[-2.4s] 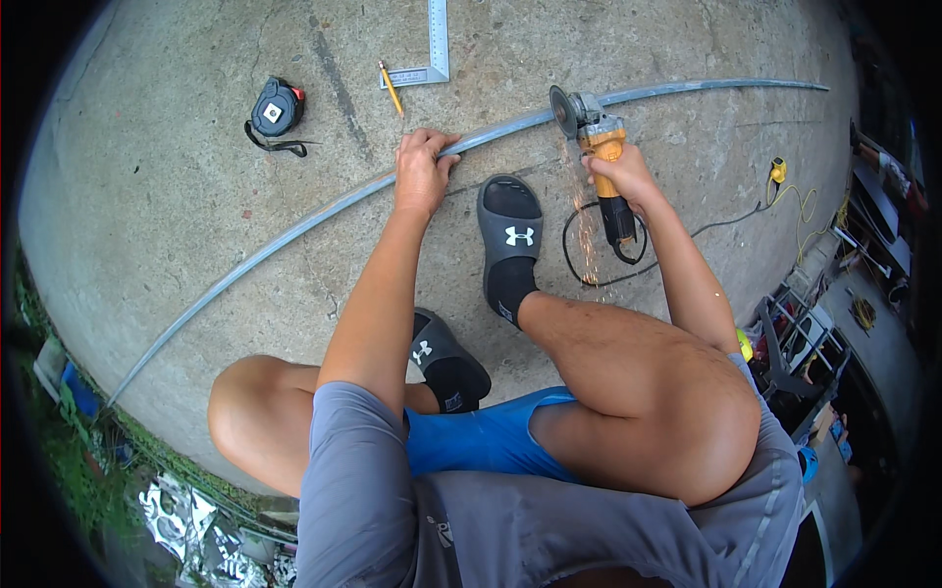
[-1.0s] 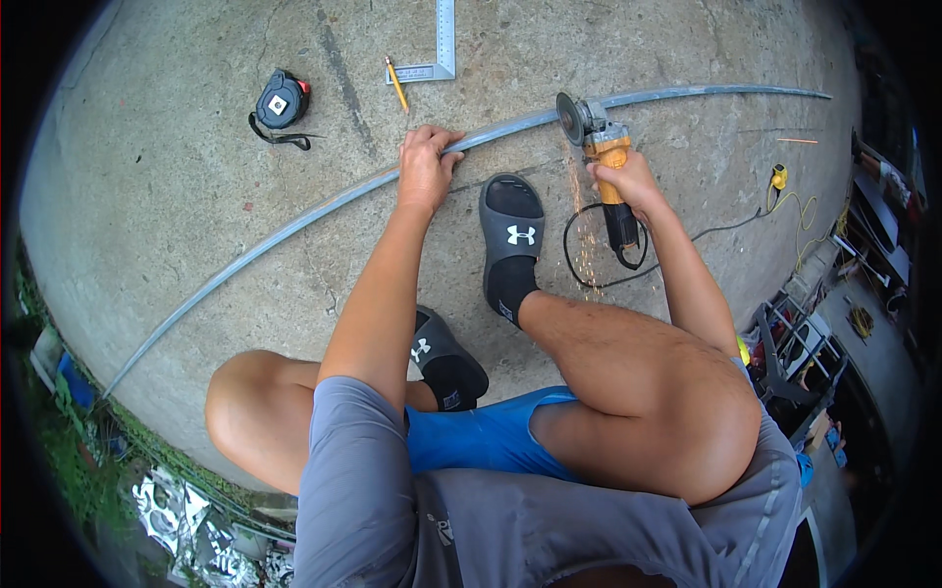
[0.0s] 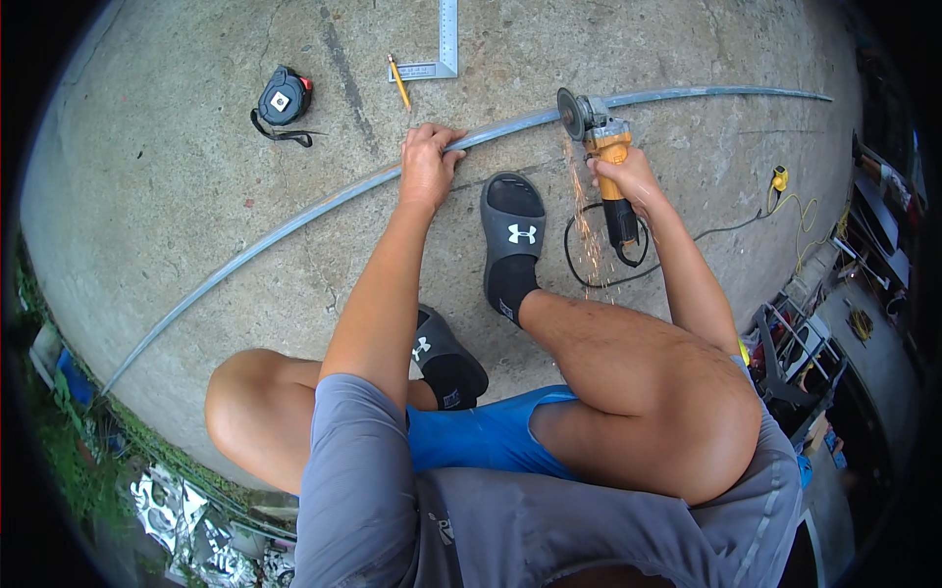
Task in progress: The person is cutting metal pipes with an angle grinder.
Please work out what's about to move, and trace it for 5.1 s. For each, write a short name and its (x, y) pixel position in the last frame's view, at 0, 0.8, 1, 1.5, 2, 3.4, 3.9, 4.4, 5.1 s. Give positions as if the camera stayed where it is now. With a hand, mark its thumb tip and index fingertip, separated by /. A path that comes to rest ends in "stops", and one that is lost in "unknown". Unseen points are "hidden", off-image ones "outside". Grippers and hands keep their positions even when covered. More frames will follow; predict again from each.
orange and black angle grinder: (611, 153) (613, 148) (610, 147) (612, 151) (616, 155) (619, 150) (628, 152) (621, 169) (610, 177)
right hand: (589, 163)/(593, 158) (590, 159)/(595, 153) (587, 158)/(591, 152) (588, 162)/(593, 156) (593, 165)/(598, 161) (596, 161)/(600, 155) (607, 159)/(609, 154) (599, 176)/(603, 172) (590, 187)/(594, 182)

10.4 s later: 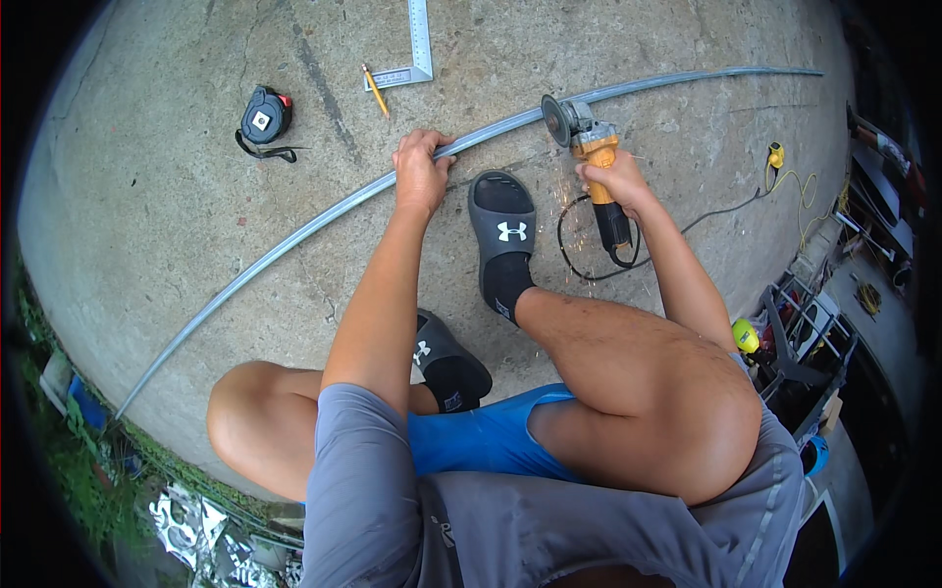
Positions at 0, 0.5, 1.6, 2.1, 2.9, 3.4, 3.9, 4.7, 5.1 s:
orange and black angle grinder: (599, 157) hidden (597, 150) (598, 152) (597, 150) (596, 151) (591, 154) (618, 167) (596, 148)
long galvanized metal pipe: hidden (455, 146) (454, 146) (455, 146) (455, 146) (452, 147) (443, 150) (385, 174) (366, 167)

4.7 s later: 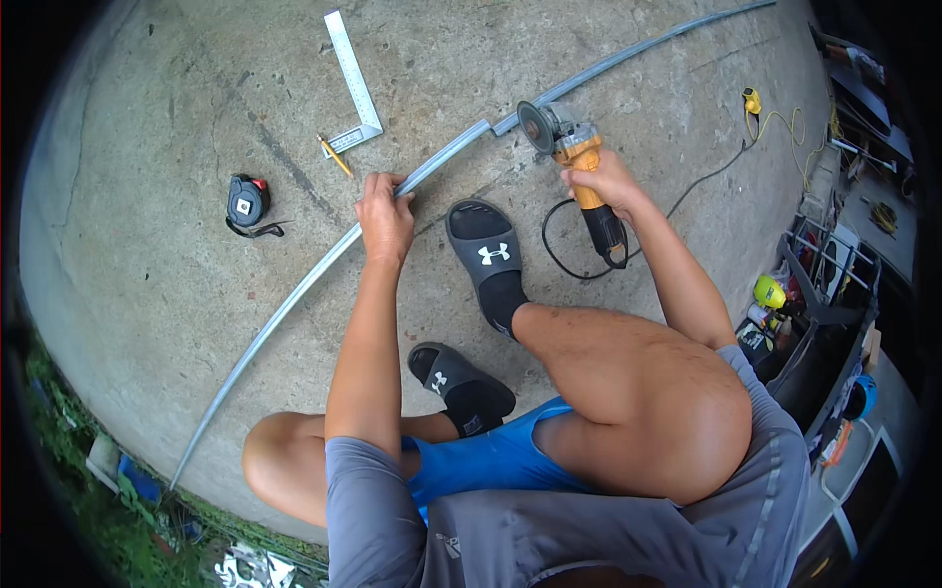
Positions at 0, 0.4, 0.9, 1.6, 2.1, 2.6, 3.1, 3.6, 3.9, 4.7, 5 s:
orange and black angle grinder: (583, 165) (559, 153) (560, 152) (620, 170) (626, 172) (622, 183) (629, 177) (637, 193) (637, 197) stops
long galvanized metal pipe: (353, 235) (324, 237) (324, 231) (304, 240) (298, 251) stops
left hand: (405, 195)/(401, 183) (385, 188)/(377, 173) (387, 182)/(380, 167) (375, 176)/(360, 158) (574, 240)/(559, 234) (585, 249)/(559, 238) (587, 247)/(573, 220) (608, 377)/(604, 380) (596, 379)/(582, 387) (383, 325)/(365, 286) (358, 326)/(334, 292)
right hand: (566, 175)/(568, 168) (534, 166)/(537, 156) (540, 167)/(543, 157) (585, 168)/(586, 164) (600, 158)/(593, 156) (606, 170)/(591, 169) (598, 177)/(586, 174) (621, 195)/(610, 198) (618, 206)/(618, 210) (616, 210)/(627, 216) (605, 197)/(620, 185)

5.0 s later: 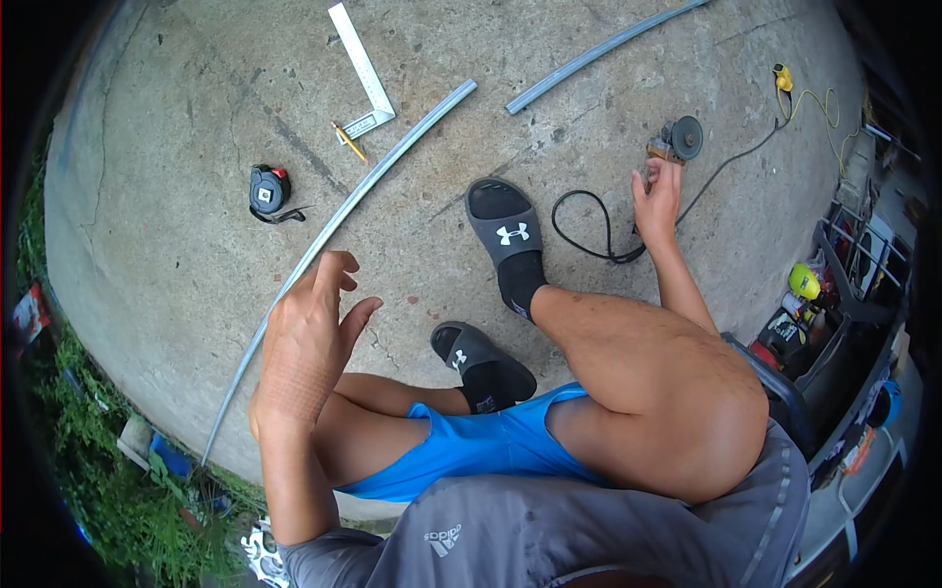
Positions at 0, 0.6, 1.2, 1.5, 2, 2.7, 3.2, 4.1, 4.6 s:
long galvanized metal pipe: (324, 237) (324, 237) (324, 237) (324, 237) (327, 236) (332, 234) (394, 203) (444, 144) (473, 143)
shorter galvanized metal pipe: (608, 46) (614, 35) (605, 32) (605, 31) outside outside stops
left hand: (369, 305)/(344, 272) (358, 319)/(334, 289) (357, 317)/(335, 288) (346, 311)/(327, 281) (352, 300)/(333, 272) (334, 238)/(327, 233) (402, 208)/(383, 184) (372, 240)/(351, 217) (426, 198)/(417, 185)
right hand: (632, 173)/(648, 161) (553, 85)/(545, 73) (542, 81)/(533, 62) (545, 69)/(531, 59) (519, 18)/(509, 12) (489, 181)/(487, 173) (504, 175)/(505, 167) (516, 198)/(514, 189) (514, 195)/(512, 185)

